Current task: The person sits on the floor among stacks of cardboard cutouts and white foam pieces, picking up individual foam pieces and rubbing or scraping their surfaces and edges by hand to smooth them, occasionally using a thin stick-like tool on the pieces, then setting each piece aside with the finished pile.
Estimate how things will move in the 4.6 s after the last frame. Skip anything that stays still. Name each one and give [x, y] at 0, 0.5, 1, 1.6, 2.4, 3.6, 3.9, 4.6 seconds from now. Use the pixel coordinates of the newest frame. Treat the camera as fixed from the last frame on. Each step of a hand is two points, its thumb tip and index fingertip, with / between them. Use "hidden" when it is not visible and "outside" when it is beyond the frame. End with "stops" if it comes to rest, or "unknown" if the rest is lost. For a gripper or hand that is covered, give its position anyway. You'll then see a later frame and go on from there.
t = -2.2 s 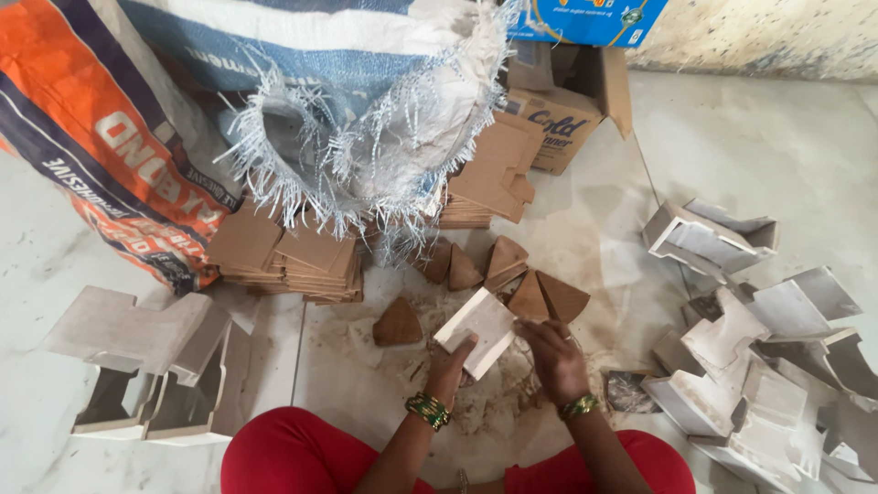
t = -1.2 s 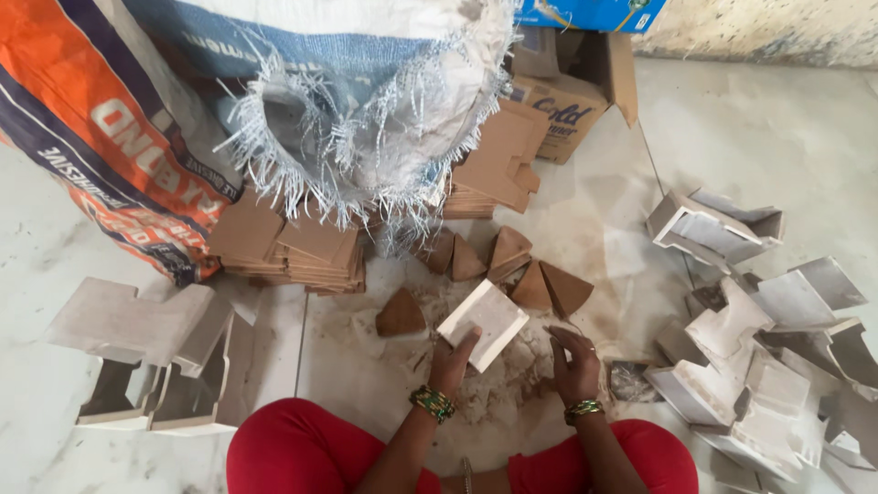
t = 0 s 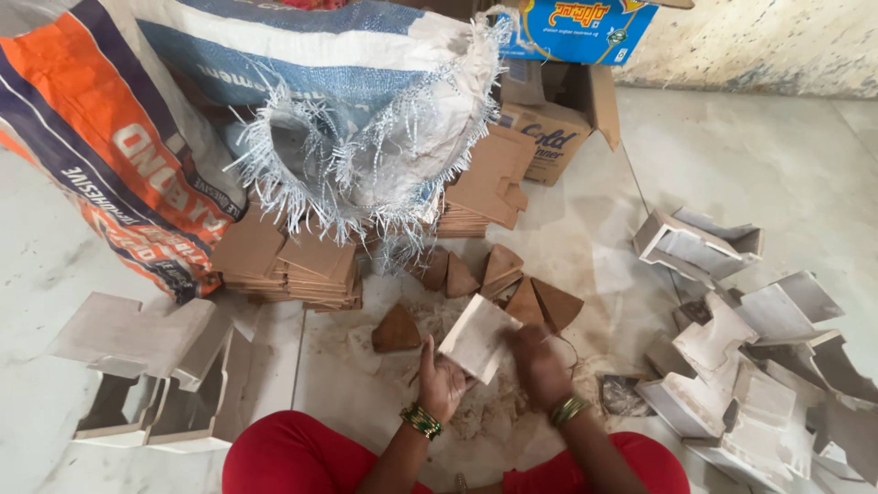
white notched box piece: [479, 338] [485, 337] [484, 337] [484, 340] [482, 355] [482, 361] [485, 357] [486, 350]
small dark sandpaper scrap: hidden [523, 327] [485, 359] [481, 369] [470, 379] [504, 362] [480, 371] hidden
left hand: [424, 331]/[479, 331] [461, 332]/[487, 330] [498, 381]/[491, 345] [497, 381]/[484, 340] [495, 385]/[467, 347] [501, 391]/[497, 373] [498, 386]/[492, 362] [498, 379]/[489, 357]
right hand: [514, 354]/[496, 332] [533, 339]/[523, 321] [501, 384]/[484, 360] [494, 391]/[483, 376] [479, 406]/[463, 384] [514, 375]/[499, 361] [503, 380]/[488, 365] [479, 383]/[466, 350]

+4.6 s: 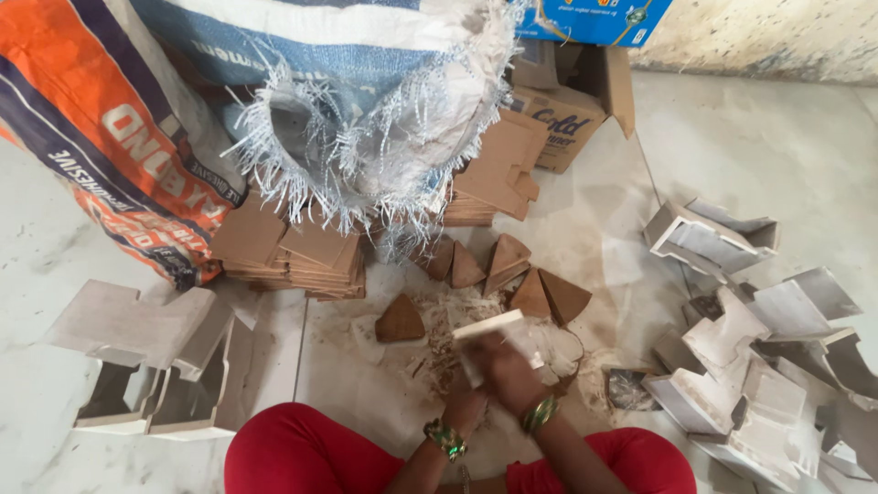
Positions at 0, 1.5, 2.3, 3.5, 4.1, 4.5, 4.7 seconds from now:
small dark sandpaper scrap: hidden [491, 331] [500, 312] [511, 328] [507, 329] hidden hidden
left hand: [502, 369]/[493, 347] [512, 362]/[504, 338] [515, 363]/[512, 343] [510, 362]/[506, 338] [508, 358]/[504, 331] [511, 356]/[506, 340] [514, 355]/[505, 339]
right hand: [483, 373]/[470, 340] [492, 355]/[477, 335] [497, 340]/[482, 318] [515, 328]/[502, 309] [520, 325]/[506, 304] [541, 317]/[524, 303] [548, 308]/[534, 294]

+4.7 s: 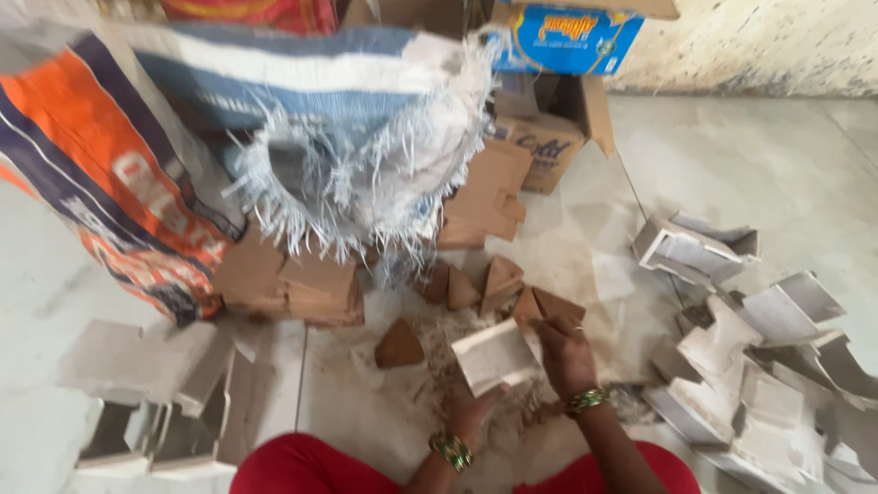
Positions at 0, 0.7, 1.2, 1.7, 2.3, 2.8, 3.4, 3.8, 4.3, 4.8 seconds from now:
white notched box piece: [495, 357] [492, 356] [490, 360] [494, 357] [489, 360] [495, 359] [496, 359] [465, 342] [459, 352] [464, 355]
small dark sandpaper scrap: hidden hidden [503, 342] [514, 347] [526, 354] [565, 361] [560, 370] [559, 372] [519, 393] [486, 407]
left hand: [513, 375]/[504, 359] [517, 389]/[501, 376] [517, 385]/[506, 374] [508, 387]/[492, 379] [507, 385]/[499, 375] [521, 400]/[505, 367] [492, 367]/[495, 360] [492, 382]/[487, 362] [492, 401]/[491, 391] [487, 407]/[481, 400]
right hand: [544, 326]/[529, 313] [481, 367]/[464, 350] [502, 369]/[488, 349] [508, 395]/[486, 377] [527, 381]/[514, 364] [565, 353]/[559, 344] [555, 368]/[552, 350] [553, 371]/[551, 352] [510, 393]/[508, 376] [493, 408]/[481, 389]

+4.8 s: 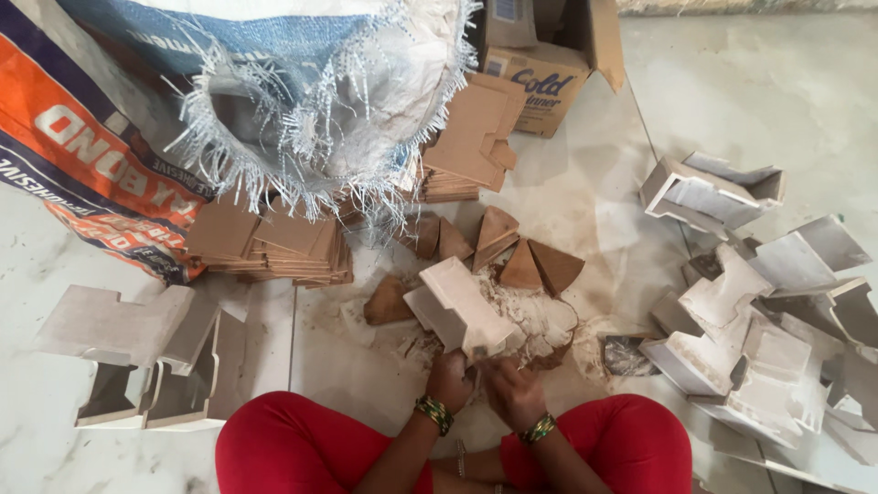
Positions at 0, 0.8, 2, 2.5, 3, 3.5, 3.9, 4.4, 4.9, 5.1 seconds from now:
small dark sandpaper scrap: [481, 360] [484, 359] [490, 356] [480, 362] [485, 359] [489, 351] [505, 345] [523, 338] hidden hidden
right hand: [488, 361]/[476, 342] [491, 359]/[478, 345] [494, 362]/[480, 344] [482, 365]/[473, 351] [488, 360]/[476, 346] [489, 354]/[483, 342] [497, 338]/[486, 324] [510, 332]/[506, 326] [503, 345]/[487, 328] [505, 347]/[491, 335]

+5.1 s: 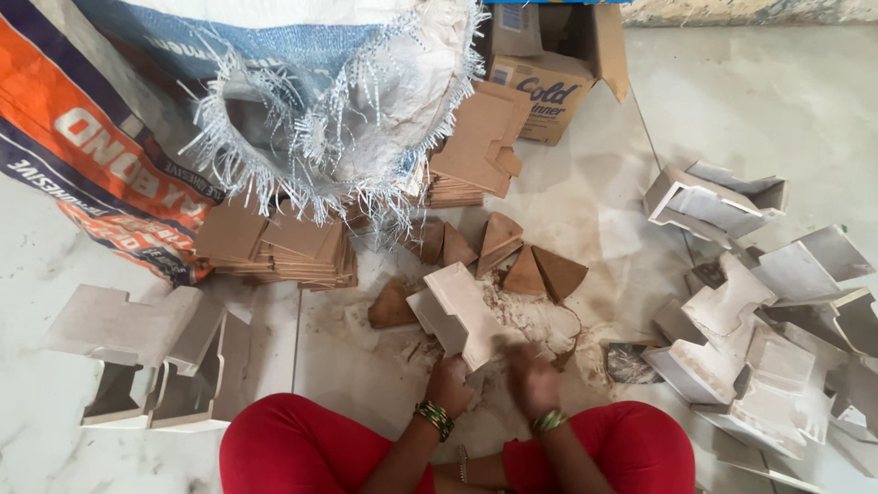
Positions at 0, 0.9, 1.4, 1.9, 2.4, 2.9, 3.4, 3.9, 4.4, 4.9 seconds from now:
white notched box piece: [460, 314] [462, 313] [469, 314] [477, 313] [478, 319] [488, 330] [484, 337] [484, 344] stops
small dark sandpaper scrap: hidden hidden hidden [479, 361] [520, 332] [494, 344] [480, 356] [467, 364] [506, 343] [491, 349]
left hand: [481, 366]/[483, 352] [475, 371]/[475, 361] [469, 374]/[482, 356] [482, 374]/[488, 363] [481, 367]/[488, 352] [475, 373]/[472, 347] [456, 319]/[463, 322] [457, 322]/[448, 329] [455, 325]/[447, 338] [454, 326]/[449, 338]
right hand: [507, 353]/[494, 341] [506, 346]/[487, 331] [504, 348]/[487, 331] [502, 349]/[484, 332] [523, 342]/[512, 324] [504, 360]/[484, 336] [487, 377]/[467, 351] [473, 386]/[457, 362] [503, 357]/[485, 338] [499, 368]/[489, 345]

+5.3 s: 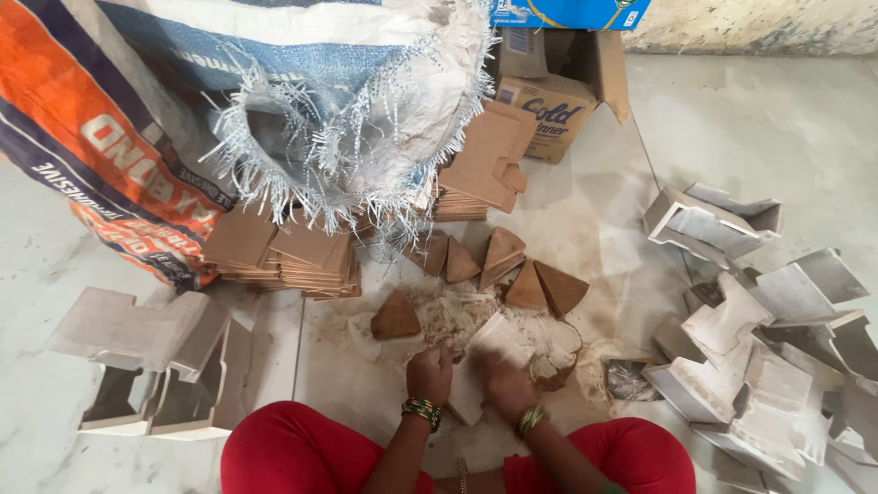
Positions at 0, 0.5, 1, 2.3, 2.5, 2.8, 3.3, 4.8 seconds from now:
small dark sandpaper scrap: [480, 367] [465, 373] hidden hidden hidden [473, 392] hidden [554, 346]
left hand: [453, 331]/[451, 351] [454, 335]/[453, 349] [457, 338]/[453, 353] [458, 335]/[456, 344] [459, 335]/[452, 348] [456, 336]/[452, 348] [456, 336]/[452, 348] [483, 377]/[459, 324]
right hand: [479, 383]/[469, 348] [468, 379]/[451, 361] [483, 346]/[467, 324] [503, 362]/[491, 339] [502, 363]/[495, 346] [480, 389]/[468, 363] [503, 380]/[495, 359] [552, 338]/[557, 324]

